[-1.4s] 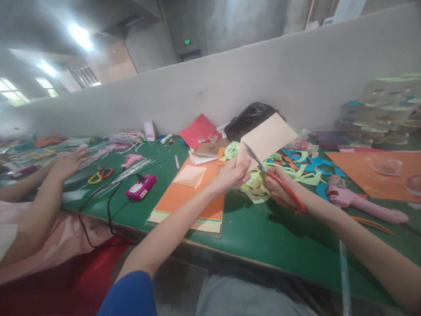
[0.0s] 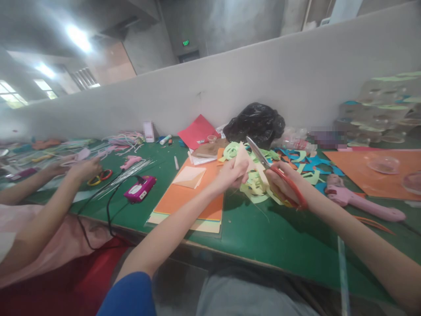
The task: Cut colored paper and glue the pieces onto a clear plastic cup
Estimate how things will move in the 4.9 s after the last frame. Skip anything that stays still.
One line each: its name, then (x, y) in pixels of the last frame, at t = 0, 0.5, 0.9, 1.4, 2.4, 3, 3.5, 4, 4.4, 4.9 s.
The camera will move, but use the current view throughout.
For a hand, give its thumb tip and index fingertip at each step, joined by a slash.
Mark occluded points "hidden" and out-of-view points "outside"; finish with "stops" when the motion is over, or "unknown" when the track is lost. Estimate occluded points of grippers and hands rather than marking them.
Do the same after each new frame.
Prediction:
red and yellow handled scissors: (275, 174) (272, 172) (272, 175) (271, 180) hidden (269, 181) (270, 184) stops
left hand: (253, 159)/(246, 167) (262, 168)/(248, 164) (258, 168)/(250, 165) (259, 170)/(251, 165) (255, 172)/(249, 165) (253, 172)/(248, 165) stops
right hand: (262, 171)/(272, 176) (268, 175)/(277, 172) (268, 178)/(275, 171) (270, 183)/(271, 176) unknown

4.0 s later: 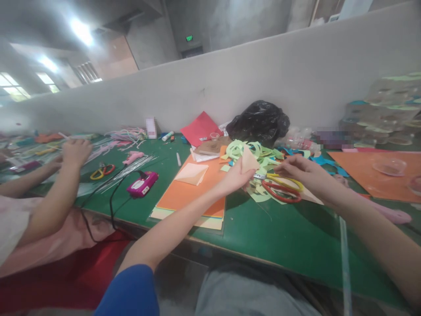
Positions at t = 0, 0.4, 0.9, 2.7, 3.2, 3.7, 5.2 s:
left hand: (256, 171)/(251, 161) (255, 170)/(250, 161) (255, 170)/(250, 161) (254, 169)/(251, 164) (254, 169)/(251, 162) (253, 168)/(250, 164) (252, 163)/(247, 155)
right hand: (283, 163)/(284, 168) (276, 167)/(282, 174) (268, 182)/(263, 179) unknown

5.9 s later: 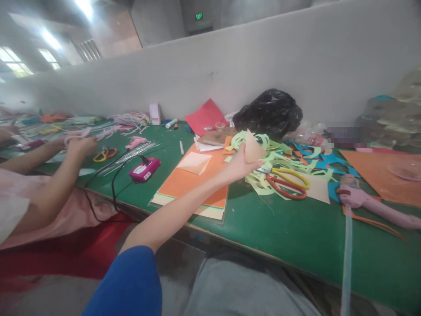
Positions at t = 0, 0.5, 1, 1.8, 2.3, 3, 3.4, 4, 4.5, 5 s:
folded peach paper piece: (253, 149) (259, 153) (265, 158) (270, 159) (269, 163) (267, 160) (267, 161) (269, 161) (267, 159) (256, 149)
left hand: (266, 162)/(254, 144) (273, 168)/(264, 152) (277, 174)/(269, 161) (269, 162)/(268, 160) (270, 158)/(270, 156) (266, 162)/(272, 156) (264, 161)/(267, 162) (266, 162)/(268, 163) (267, 158)/(267, 161) (253, 145)/(252, 148)

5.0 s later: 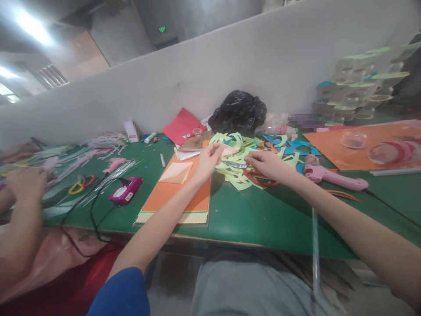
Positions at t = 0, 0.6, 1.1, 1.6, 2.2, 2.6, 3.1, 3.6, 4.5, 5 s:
red and yellow handled scissors: (256, 174) (256, 174) (256, 174) (256, 174) (251, 170) (252, 169) (253, 170) (254, 171) (252, 161) (257, 165)
folded peach paper piece: (228, 150) (241, 160) (240, 161) (235, 150) (222, 151) (223, 150) (236, 170) (222, 150) (206, 142) (213, 143)
left hand: (224, 148)/(225, 150) (242, 160)/(240, 166) (240, 157)/(235, 164) (234, 151)/(229, 155) (225, 154)/(221, 153) (227, 153)/(224, 154) (251, 166)/(255, 169) (227, 151)/(225, 152) (210, 143)/(208, 146) (215, 144)/(214, 149)
right hand: (245, 158)/(252, 167) (243, 158)/(246, 164) (240, 157)/(255, 168) (240, 158)/(246, 168) (252, 174)/(262, 173) (253, 171)/(256, 169) (246, 177)/(246, 182) (260, 173)/(265, 173) (248, 170)/(260, 170) (248, 169)/(263, 169)

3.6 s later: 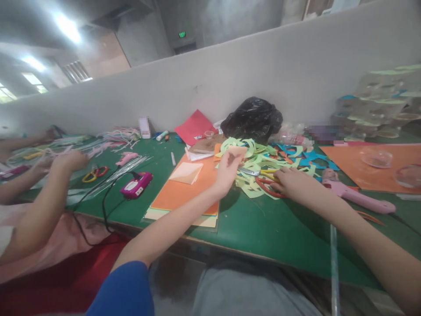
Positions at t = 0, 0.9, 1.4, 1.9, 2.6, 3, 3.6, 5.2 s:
red and yellow handled scissors: (266, 179) (266, 168) (272, 173) (266, 174) (265, 175) stops
folded peach paper piece: (237, 154) (221, 144) (228, 146) (232, 143) (238, 145) (237, 145) (239, 147) (244, 150)
left hand: (242, 155)/(240, 156) (225, 145)/(223, 148) (230, 147)/(228, 152) (234, 145)/(233, 153) (240, 148)/(237, 155) (239, 149)/(236, 155) (242, 150)/(240, 156) (241, 151)/(240, 158)
right hand: (272, 182)/(278, 182) (261, 177)/(273, 178) (261, 176)/(276, 177) (255, 182)/(270, 183) (254, 179)/(267, 183) (256, 175)/(266, 184) (252, 180)/(266, 184) (254, 175)/(264, 183)

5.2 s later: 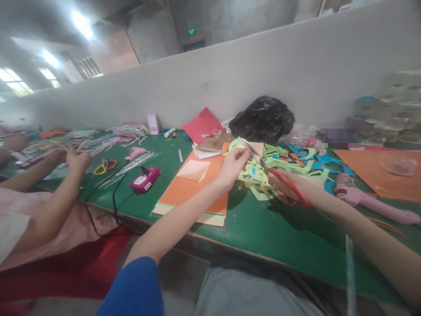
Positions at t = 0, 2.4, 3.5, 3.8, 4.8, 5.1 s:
red and yellow handled scissors: (275, 176) (289, 164) (291, 178) (280, 180) (283, 185) (283, 185)
folded peach paper piece: (255, 149) hidden (259, 138) (256, 142) (273, 162) (272, 161)
left hand: (252, 150)/(251, 157) (253, 166)/(257, 159) (260, 140)/(256, 147) (260, 141)/(256, 147) (275, 157)/(267, 163) (275, 155)/(265, 164)
right hand: (265, 175)/(274, 184) (281, 160)/(292, 174) (285, 170)/(298, 183) (281, 172)/(290, 180) (272, 169)/(282, 172) (271, 170)/(280, 171)

